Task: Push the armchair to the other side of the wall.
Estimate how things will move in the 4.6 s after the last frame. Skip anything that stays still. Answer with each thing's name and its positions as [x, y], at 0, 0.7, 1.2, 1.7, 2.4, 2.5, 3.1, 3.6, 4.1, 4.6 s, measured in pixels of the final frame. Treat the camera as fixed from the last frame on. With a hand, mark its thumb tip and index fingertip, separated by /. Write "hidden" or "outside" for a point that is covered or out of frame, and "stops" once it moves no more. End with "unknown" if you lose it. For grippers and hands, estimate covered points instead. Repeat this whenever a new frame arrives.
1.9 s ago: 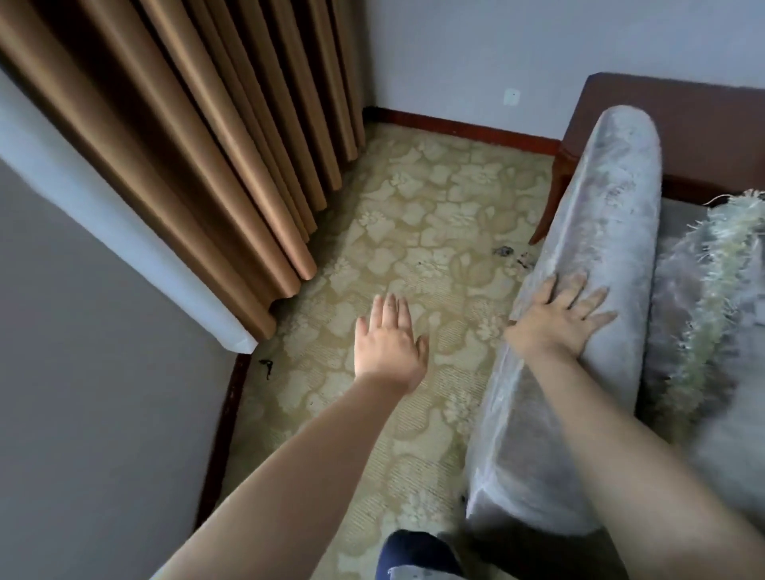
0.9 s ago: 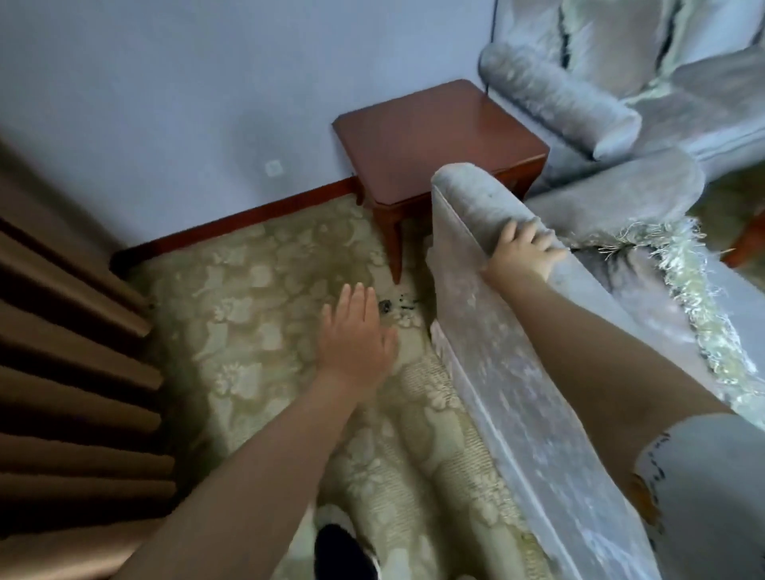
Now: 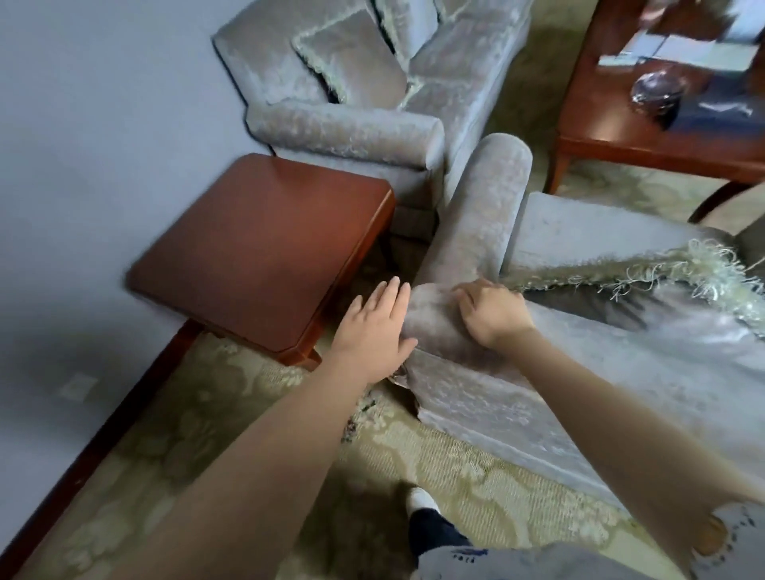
grey velvet armchair: [598, 317] [598, 317] [598, 317] [598, 317] [648, 358] [648, 356] [637, 351] [633, 343] [636, 344] [608, 316]
left hand: [417, 333]/[404, 279] [511, 323]/[544, 309] [511, 326]/[549, 321] [512, 372]/[546, 401] [439, 364]/[451, 361] [437, 356]/[448, 347] [429, 338]/[439, 332] [426, 324]/[436, 318] [417, 322]/[431, 317] [583, 396]/[687, 353]
right hand: [460, 287]/[455, 289] [564, 356]/[604, 408] [561, 371]/[604, 408] [514, 406]/[521, 400] [417, 355]/[418, 349] [413, 347]/[414, 342] [405, 335]/[406, 316] [402, 325]/[401, 304] [398, 319]/[398, 303] [416, 311]/[398, 308]

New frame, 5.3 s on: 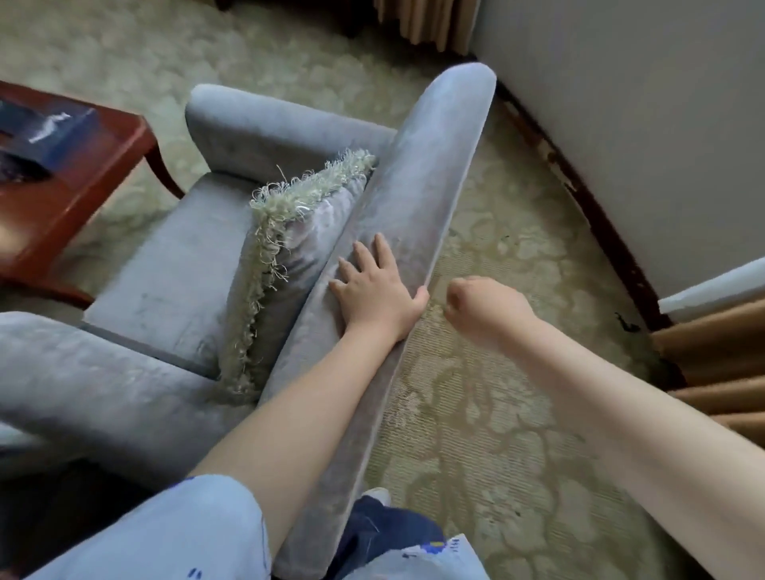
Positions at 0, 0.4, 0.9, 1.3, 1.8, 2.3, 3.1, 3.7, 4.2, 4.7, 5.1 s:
grey velvet armchair: [281, 299] [281, 299] [281, 299] [281, 299] [281, 299] [281, 299] [281, 299] [306, 291] [314, 278] [314, 264] [317, 261]
left hand: [423, 285]/[373, 236] [408, 231]/[367, 230] [413, 143]/[389, 154] [412, 131]/[400, 152] [409, 129]/[381, 151] [434, 126]/[463, 155] [486, 106]/[481, 127] [491, 83]/[480, 101] [493, 84]/[478, 78] [483, 73]/[468, 72] [490, 79]/[475, 76]
right hand: [446, 297]/[455, 304] [411, 169]/[413, 157] [420, 121]/[415, 119] [428, 116]/[417, 114] [435, 114]/[416, 121] [444, 80]/[434, 96] [498, 99]/[496, 117] [491, 99]/[484, 126] [492, 96]/[481, 113] [482, 82]/[473, 103] [487, 89]/[476, 105]

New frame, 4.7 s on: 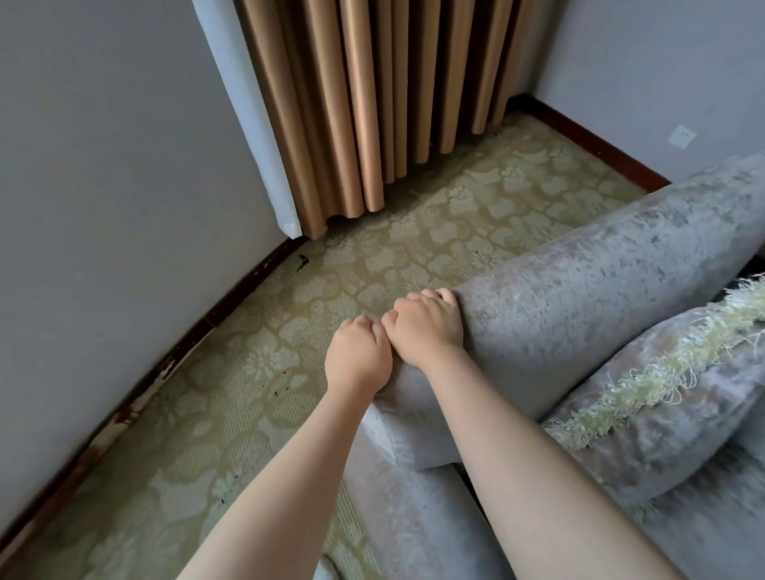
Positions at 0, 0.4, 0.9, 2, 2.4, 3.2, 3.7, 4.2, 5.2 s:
grey velvet armchair: [604, 413] [601, 409] [606, 419] [577, 444] [577, 444] [568, 476] [554, 465] [557, 474] [555, 491]
left hand: [372, 317]/[374, 343] [368, 310]/[371, 333] [373, 318]/[375, 342] outside/[522, 547] outside outside [489, 528]/[471, 507] [478, 520]/[459, 507] [469, 506]/[450, 491]
right hand: [394, 304]/[400, 318] [395, 297]/[400, 313] [394, 306]/[402, 317] outside outside outside outside outside [478, 532]/[477, 543]

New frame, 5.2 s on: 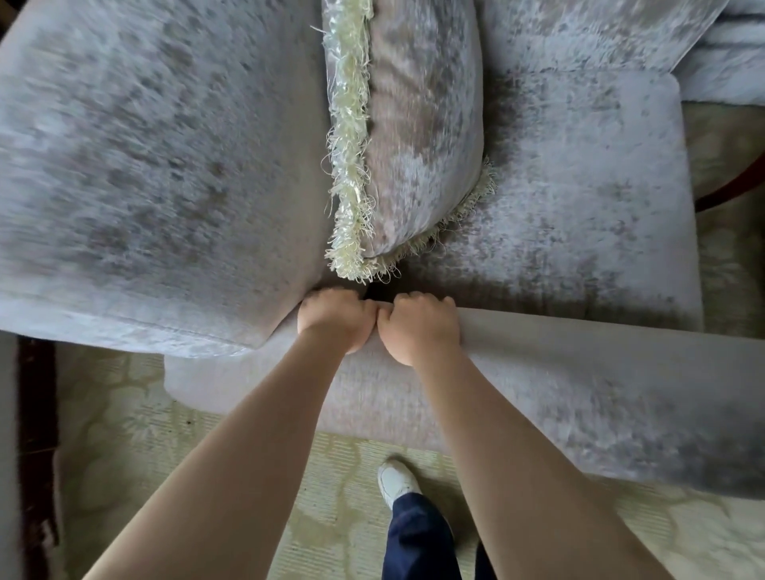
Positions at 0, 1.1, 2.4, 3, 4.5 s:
grey velvet armchair: [430, 221] [451, 176] stops
left hand: [367, 296]/[350, 305] [661, 346]/[601, 339] outside outside outside
right hand: [387, 303]/[401, 314] [706, 354]/[701, 344] outside outside outside

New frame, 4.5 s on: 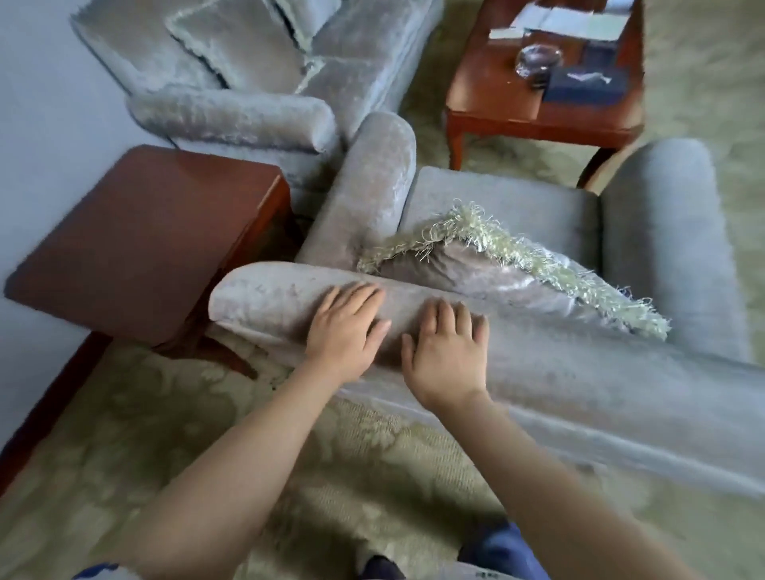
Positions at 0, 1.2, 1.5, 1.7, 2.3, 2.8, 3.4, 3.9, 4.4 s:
left hand: [385, 318]/[377, 293] [444, 334]/[428, 309] [445, 339]/[431, 306] [444, 338]/[432, 304] [551, 348]/[521, 307] [560, 345]/[521, 314] [555, 361]/[496, 362] outside unknown
right hand: [408, 336]/[436, 306] [490, 347]/[513, 346] [483, 350]/[505, 339] [484, 348]/[503, 341] [556, 394]/[556, 338] [557, 396]/[552, 333] [655, 405]/[612, 359] outside unknown

